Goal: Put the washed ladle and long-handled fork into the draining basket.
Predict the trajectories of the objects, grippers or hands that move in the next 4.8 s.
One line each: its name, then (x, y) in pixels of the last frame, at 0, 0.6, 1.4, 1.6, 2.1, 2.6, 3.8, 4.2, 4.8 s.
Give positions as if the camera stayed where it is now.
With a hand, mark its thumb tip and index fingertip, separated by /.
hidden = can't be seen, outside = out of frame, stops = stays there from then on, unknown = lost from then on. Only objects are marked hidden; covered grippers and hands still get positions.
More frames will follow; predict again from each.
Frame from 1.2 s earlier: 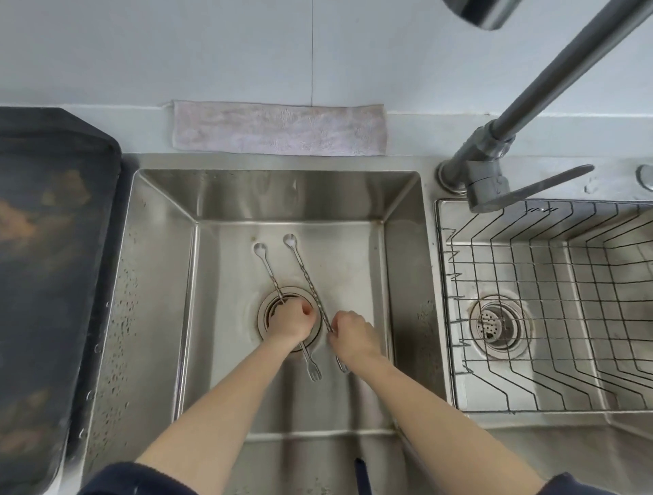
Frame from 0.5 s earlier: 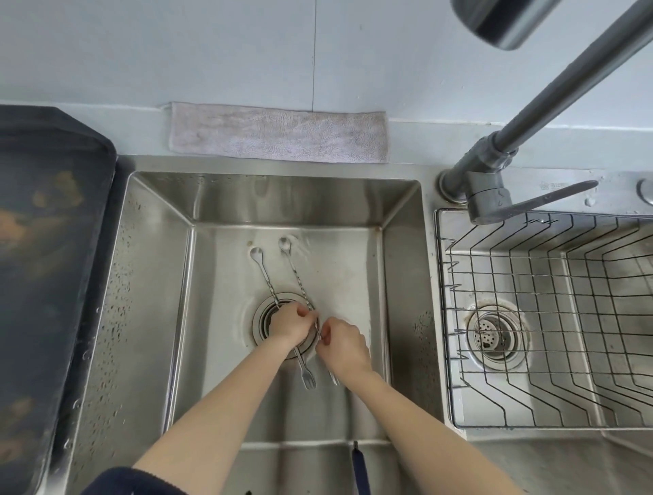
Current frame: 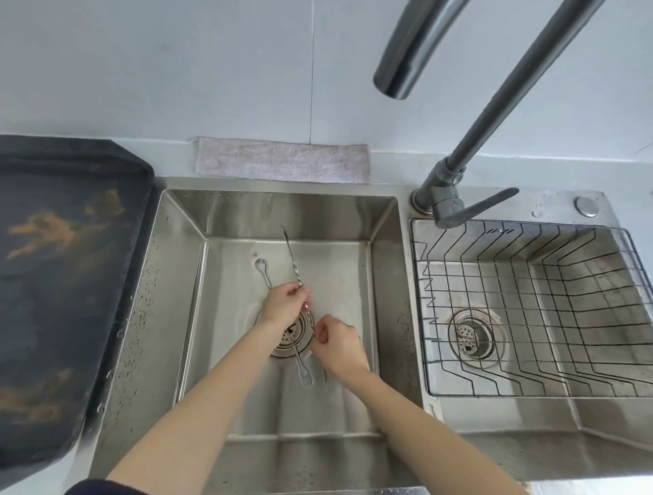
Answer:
long twisted metal spoon with fork end: (305, 301) (323, 285) (492, 316) (533, 322) (526, 304) (502, 301) (495, 299) stops
left hand: (306, 287)/(314, 290) (306, 242)/(318, 243) (460, 296)/(479, 304) (501, 311)/(519, 317) (507, 309)/(515, 306) (479, 307)/(488, 303) (477, 304)/(468, 280) (389, 315)/(382, 282) (299, 319)/(291, 296)
right hand: (320, 338)/(315, 331) (353, 326)/(345, 317) (542, 331)/(529, 324) (588, 330)/(569, 322) (576, 301)/(562, 300) (541, 297)/(527, 295) (529, 303)/(518, 278) (469, 322)/(459, 292) (361, 330)/(359, 307)

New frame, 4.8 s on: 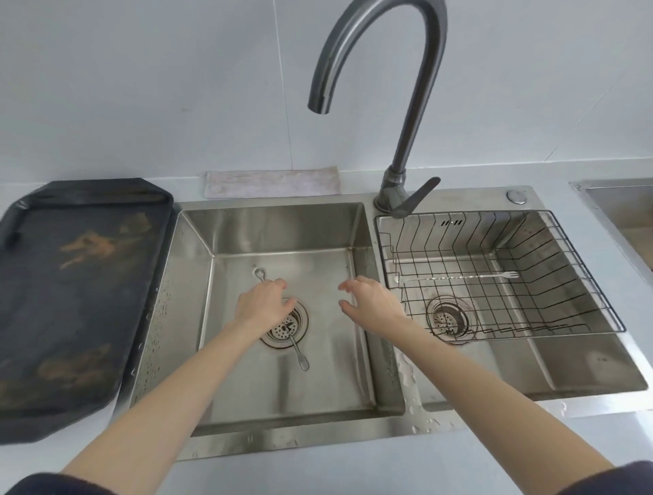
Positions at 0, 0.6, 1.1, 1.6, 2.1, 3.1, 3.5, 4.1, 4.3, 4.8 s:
long twisted metal spoon with fork end: (283, 319) (283, 319) (283, 319) (279, 315) (273, 297) (325, 271) (407, 282) (480, 276) (483, 280) (468, 298)
left hand: (290, 295)/(283, 282) (277, 317)/(275, 320) (279, 326)/(284, 329) (285, 325)/(285, 323) (280, 299)/(281, 299) (303, 254)/(313, 257) (373, 265)/(386, 270) (454, 270)/(461, 271) (462, 279)/(469, 278) (450, 298)/(456, 299)
right hand: (339, 297)/(338, 283) (305, 326)/(302, 325) (296, 335)/(298, 334) (292, 332)/(292, 331) (292, 316)/(291, 315) (368, 282)/(358, 282) (455, 290)/(443, 292) (528, 273)/(513, 276) (529, 273)/(516, 277) (503, 289)/(495, 293)

